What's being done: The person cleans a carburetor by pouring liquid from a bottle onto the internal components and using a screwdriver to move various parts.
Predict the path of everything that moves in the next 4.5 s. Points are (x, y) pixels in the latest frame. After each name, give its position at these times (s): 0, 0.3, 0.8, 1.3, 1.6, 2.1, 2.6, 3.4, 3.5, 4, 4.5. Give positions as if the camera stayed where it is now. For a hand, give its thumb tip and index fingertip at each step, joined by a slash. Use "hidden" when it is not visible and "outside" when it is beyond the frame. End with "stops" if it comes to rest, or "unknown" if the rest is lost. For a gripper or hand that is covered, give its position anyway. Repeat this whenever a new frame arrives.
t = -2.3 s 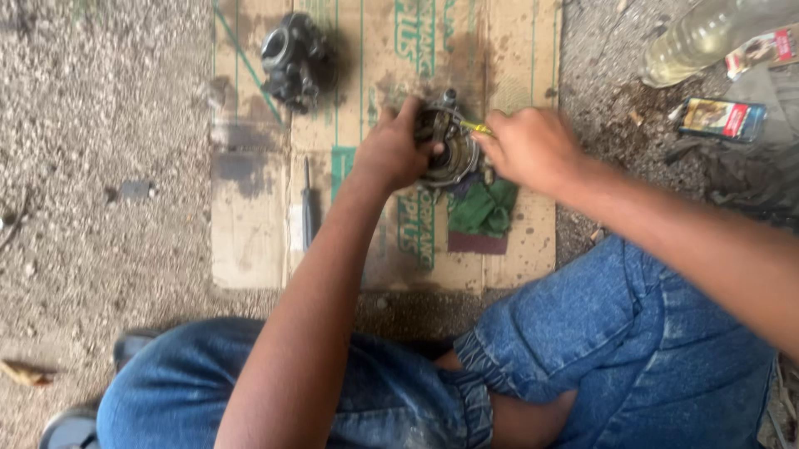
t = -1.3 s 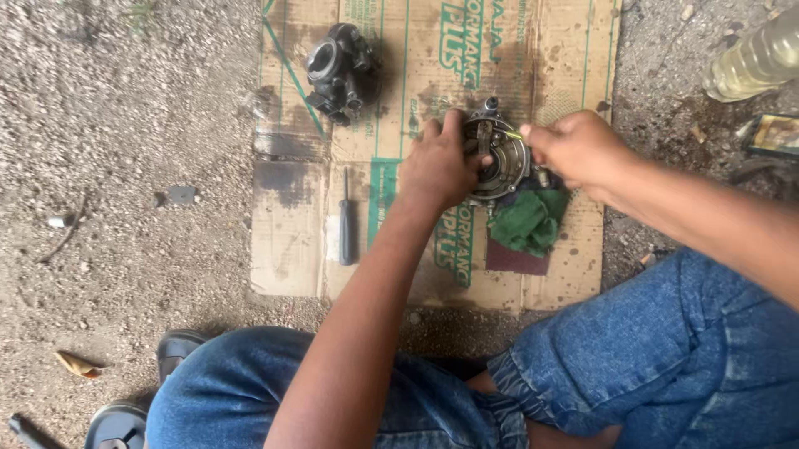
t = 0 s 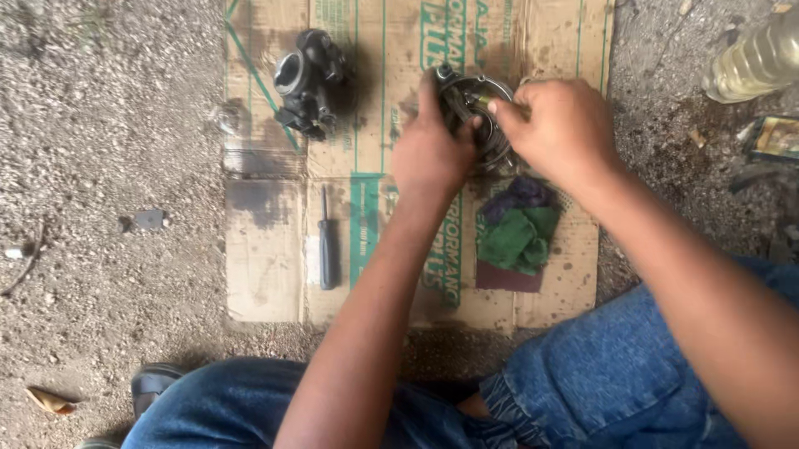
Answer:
right hand: (498, 108)/(521, 124) (484, 104)/(507, 121) (479, 110)/(508, 120) (481, 107)/(510, 121) (483, 101)/(511, 121) (481, 103)/(510, 114) (482, 104)/(508, 122) (476, 108)/(502, 115) (476, 111)/(502, 120) (481, 105)/(509, 122) (478, 104)/(507, 122)

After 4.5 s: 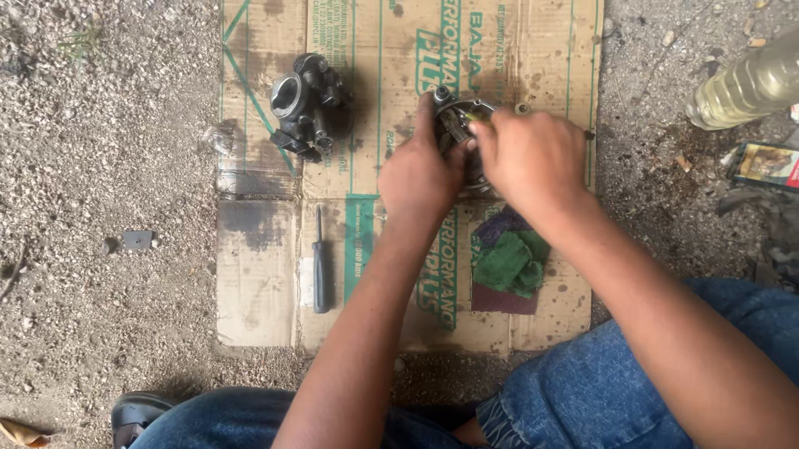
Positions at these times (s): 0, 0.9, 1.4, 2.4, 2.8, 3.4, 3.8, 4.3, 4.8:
round metal carburetor housing: (474, 146) (474, 143) (475, 148) (476, 161) (574, 119) (697, 44) outside outside (555, 161)
yellow-handled screwdriver: (477, 120) (475, 122) (487, 128) (541, 95) (663, 28) outside outside outside outside
left hand: (470, 146)/(420, 90) (472, 142)/(421, 87) (474, 145)/(420, 99) (441, 202)/(417, 162) (532, 212)/(478, 134) (515, 150)/(538, 105) (489, 173)/(526, 129) (437, 122)/(596, 14) (440, 104)/(501, 93)
right hand: (474, 126)/(502, 143) (472, 129)/(499, 141) (489, 132)/(517, 151) (509, 125)/(535, 120) (614, 62)/(634, 69) (708, 18)/(707, 40) outside outside (648, 64)/(666, 68)

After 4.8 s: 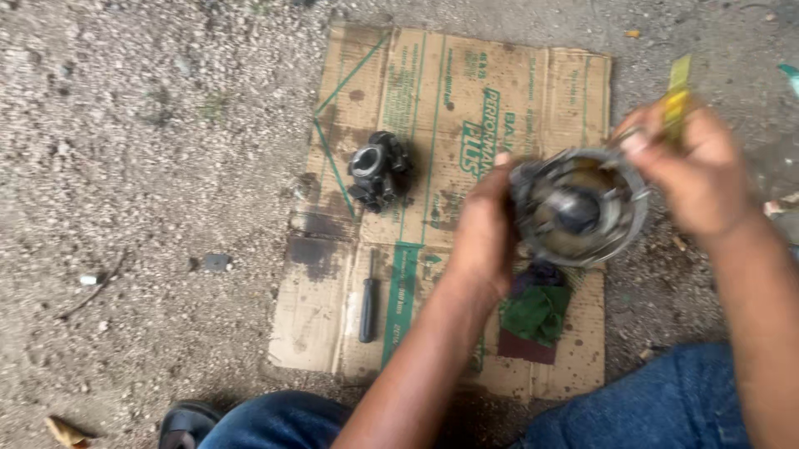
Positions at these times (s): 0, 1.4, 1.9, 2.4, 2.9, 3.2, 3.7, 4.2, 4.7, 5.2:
round metal carburetor housing: (578, 207) (507, 255) (500, 245) (506, 235) (501, 230) (500, 231) (507, 233) (508, 225) stops
yellow-handled screwdriver: (675, 106) (574, 150) (602, 156) (598, 157) (519, 218) (507, 223) (515, 220) (501, 218) (509, 213) (518, 247)
left hand: (501, 158)/(538, 158) (466, 202)/(491, 217) (450, 204)/(467, 219) (496, 212)/(466, 224) (472, 224)/(464, 213) (472, 224)/(469, 208) (454, 220)/(468, 221) (474, 213)/(476, 200) (482, 219)/(481, 191) (483, 211)/(479, 195)
right hand: (641, 146)/(654, 150) (574, 163)/(561, 183) (605, 148)/(560, 158) (599, 147)/(561, 164) (533, 230)/(522, 212) (518, 233)/(509, 217) (524, 225)/(520, 224) (517, 224)/(510, 217) (521, 216)/(519, 212) (520, 253)/(521, 251)

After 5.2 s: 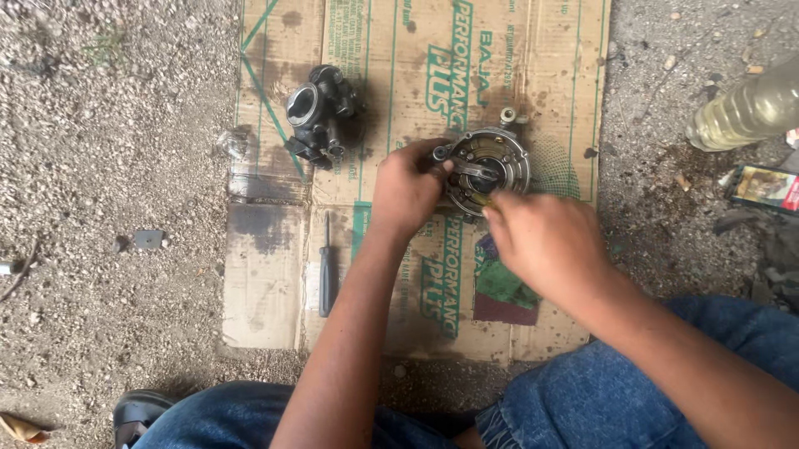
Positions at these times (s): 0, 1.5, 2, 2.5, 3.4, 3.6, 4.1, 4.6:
round metal carburetor housing: (486, 172) (492, 149) (480, 144) (484, 152) (484, 152) (487, 147) stops
yellow-handled screwdriver: (491, 203) (480, 190) (530, 184) (568, 173) (508, 198) (518, 192) (530, 185) (544, 174)
left hand: (451, 161)/(446, 141) (451, 172)/(441, 179) (435, 173)/(431, 169) (444, 155)/(439, 150) (440, 165)/(444, 150) (440, 164)/(443, 147) (454, 163)/(455, 141) (449, 163)/(451, 149)
right hand: (492, 211)/(495, 207) (479, 197)/(492, 202) (534, 195)/(540, 204) (567, 185)/(572, 170) (516, 197)/(512, 189) (528, 188)/(523, 181) (537, 192)/(530, 186) (547, 190)/(537, 179)

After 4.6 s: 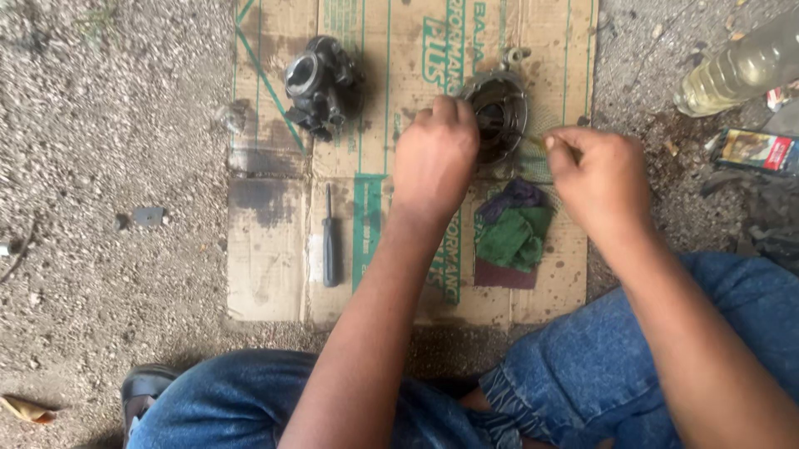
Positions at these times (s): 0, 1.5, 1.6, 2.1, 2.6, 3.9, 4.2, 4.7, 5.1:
yellow-handled screwdriver: (544, 142) (537, 146) (535, 144) (544, 127) (542, 122) (513, 128) (512, 123) (511, 126) (521, 104)
left hand: (451, 134)/(454, 119) (451, 136)/(453, 120) (449, 136)/(451, 118) (458, 135)/(459, 122) (458, 136)/(462, 123) (491, 174)/(466, 156) (491, 174)/(466, 157) (493, 171)/(469, 154) (486, 166)/(463, 151)
right hand: (547, 157)/(538, 148) (546, 146)/(539, 138) (545, 142)/(541, 132) (551, 131)/(545, 123) (548, 125)/(543, 118) (520, 130)/(517, 122) (520, 128)/(515, 121) (516, 134)/(513, 125) (534, 117)/(524, 110)

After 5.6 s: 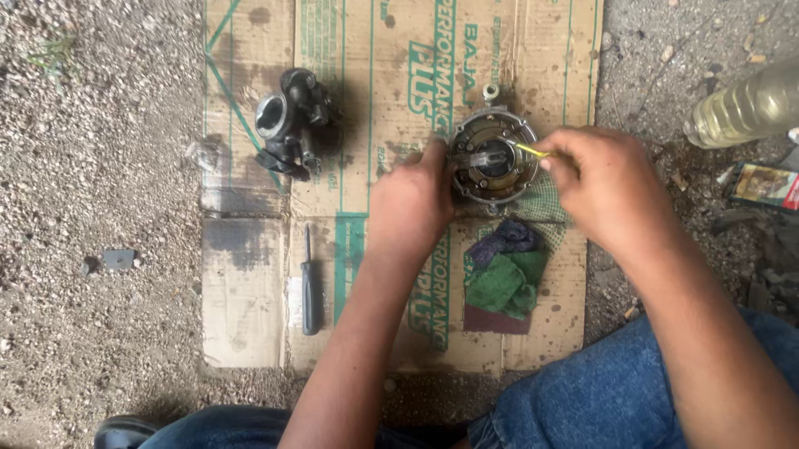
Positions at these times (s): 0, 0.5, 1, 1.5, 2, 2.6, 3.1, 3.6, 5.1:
yellow-handled screwdriver: (537, 152) (534, 152) (545, 147) (516, 153) (529, 152) (511, 152) (508, 155) (508, 154) (536, 130)
left hand: (450, 169)/(439, 156) (447, 167)/(438, 152) (449, 167)/(440, 159) (454, 167)/(443, 145) (470, 178)/(453, 184) (484, 183)/(462, 192) (482, 184)/(461, 192) (481, 184)/(461, 191) (440, 188)/(443, 161)
right hand: (544, 161)/(539, 154) (553, 165)/(538, 156) (560, 153)/(550, 150) (528, 160)/(524, 158) (531, 157)/(525, 160) (527, 158)/(522, 160) (525, 152)/(518, 154) (522, 155)/(518, 158) (541, 144)/(540, 127)

